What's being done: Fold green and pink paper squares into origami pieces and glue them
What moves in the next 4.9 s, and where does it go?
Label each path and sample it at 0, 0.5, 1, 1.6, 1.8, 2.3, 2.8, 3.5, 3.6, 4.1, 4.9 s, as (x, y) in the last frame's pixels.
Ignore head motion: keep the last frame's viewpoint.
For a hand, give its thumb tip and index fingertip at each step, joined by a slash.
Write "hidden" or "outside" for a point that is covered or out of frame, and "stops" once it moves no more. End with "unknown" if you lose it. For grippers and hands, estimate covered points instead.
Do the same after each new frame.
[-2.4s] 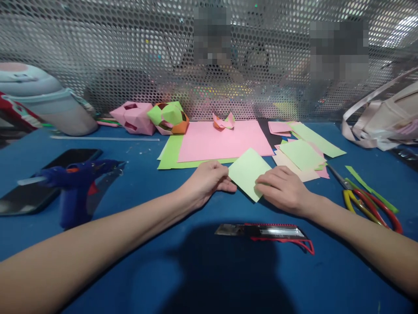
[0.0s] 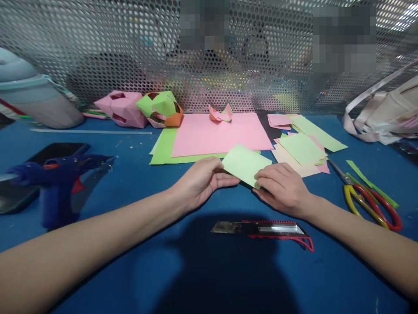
light green folded paper: (247, 165) (248, 166) (249, 172) (252, 172) (251, 172) stops
left hand: (228, 170)/(237, 163) (227, 172)/(229, 170) (221, 181)/(221, 182) (240, 190)/(240, 194) (240, 189)/(241, 193) (241, 192)/(245, 192) (258, 220)/(257, 197) (255, 218)/(255, 198) (255, 219)/(255, 199) (256, 219)/(259, 200) (250, 199)/(249, 191)
right hand: (259, 189)/(258, 187) (263, 191)/(257, 190) (263, 197)/(258, 200) (263, 196)/(259, 199) (263, 198)/(259, 200) (271, 192)/(259, 196) (274, 177)/(258, 175) (269, 169)/(261, 162) stops

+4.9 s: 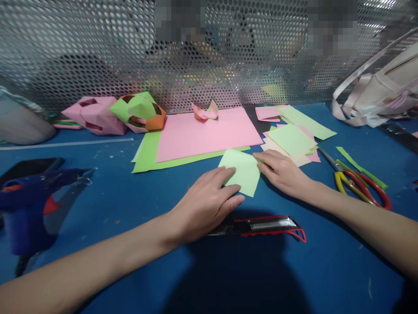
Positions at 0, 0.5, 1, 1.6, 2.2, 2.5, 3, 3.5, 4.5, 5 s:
light green folded paper: (238, 172) (239, 172) (239, 172) (239, 172) (238, 166) (231, 171) (237, 171) (236, 163) (239, 180) (235, 186)
left hand: (240, 198)/(240, 189) (240, 199)/(240, 190) (241, 199)/(239, 189) (251, 214)/(248, 194) (253, 219)/(247, 199) (254, 221)/(246, 198) (255, 225)/(247, 194) (256, 228)/(250, 194) (231, 183)/(232, 173) (239, 208)/(237, 179)
right hand: (259, 164)/(250, 158) (260, 164)/(251, 159) (259, 164)/(251, 158) (253, 172)/(246, 157) (223, 190)/(216, 168) (228, 181)/(227, 156) (248, 193)/(251, 160) (217, 191)/(212, 166) (254, 170)/(250, 166) (250, 164)/(246, 159)

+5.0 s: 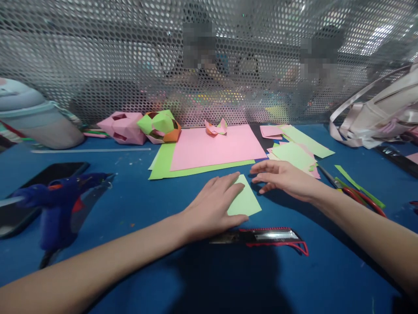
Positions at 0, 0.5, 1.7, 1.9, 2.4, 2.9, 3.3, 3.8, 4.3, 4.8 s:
light green folded paper: (241, 197) (243, 198) (250, 199) (250, 200) (249, 194) (249, 197) stops
red and black utility knife: (258, 237) (258, 237) (309, 188) (304, 192) (303, 196) (304, 203) (301, 201) (309, 200) stops
left hand: (244, 218)/(242, 190) (230, 214)/(237, 205) (233, 217)/(242, 210) (231, 209)/(236, 215) (227, 198)/(233, 207) (225, 201)/(230, 208) (224, 203)/(241, 204) (250, 248)/(263, 227) (263, 290)/(254, 244) (264, 285)/(250, 246)
right hand: (256, 176)/(252, 172) (249, 161)/(240, 164) (316, 200)/(309, 185) (314, 201)/(304, 187) (312, 203)/(301, 190) (311, 208)/(297, 196) (312, 209)/(297, 194) (292, 228)/(283, 201) (265, 281)/(265, 213) (259, 272)/(259, 219)

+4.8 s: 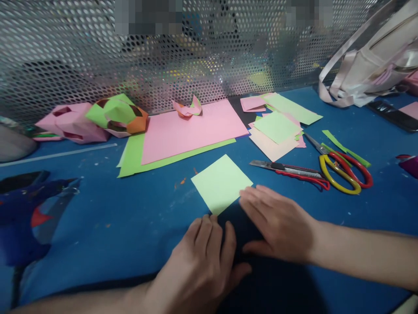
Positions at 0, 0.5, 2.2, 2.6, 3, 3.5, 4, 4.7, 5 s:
light green folded paper: (221, 183) (221, 183) (218, 192) (221, 186) (220, 186) (219, 184) (222, 188) stops
red and black utility knife: (290, 172) (290, 172) hidden (283, 168) (271, 163) (279, 174) (279, 177) stops
left hand: (245, 259)/(232, 226) (247, 254)/(233, 227) (205, 178)/(213, 178) (204, 174)/(207, 175) (201, 178)/(204, 179) (205, 176)/(205, 159) (226, 197)/(237, 181) (227, 197)/(236, 182) unknown
right hand: (241, 248)/(240, 199) (240, 250)/(230, 209) (237, 160)/(229, 152) (291, 175)/(287, 172) (283, 165)/(270, 159) (289, 177)/(274, 171) (290, 180)/(275, 174) (292, 182)/(276, 177) (291, 185)/(274, 177)

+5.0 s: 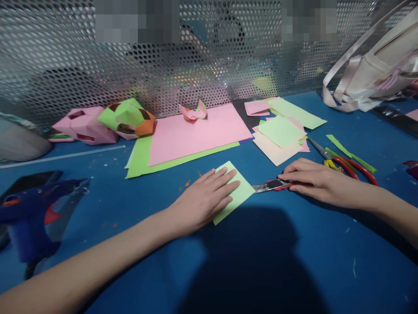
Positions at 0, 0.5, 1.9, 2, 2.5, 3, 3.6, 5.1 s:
red and black utility knife: (283, 183) (285, 185) (284, 190) (285, 191) (281, 194) (276, 199) (273, 203) (291, 205)
right hand: (296, 189)/(278, 181) (296, 193)/(278, 184) (296, 200)/(278, 190) (296, 201)/(278, 190) (295, 203)/(276, 193) (291, 207)/(269, 195) (286, 213)/(264, 201) (304, 211)/(283, 204)

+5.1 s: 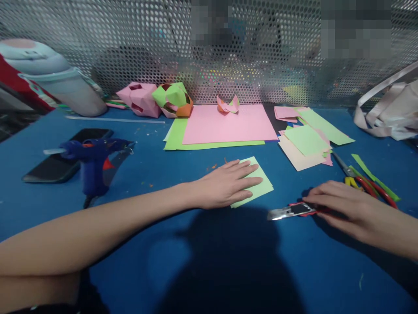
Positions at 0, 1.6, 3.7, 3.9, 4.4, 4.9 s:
light green folded paper: (248, 181) (240, 187) (240, 187) (240, 187) (240, 175) (240, 171)
red and black utility knife: (304, 209) hidden (338, 170) stops

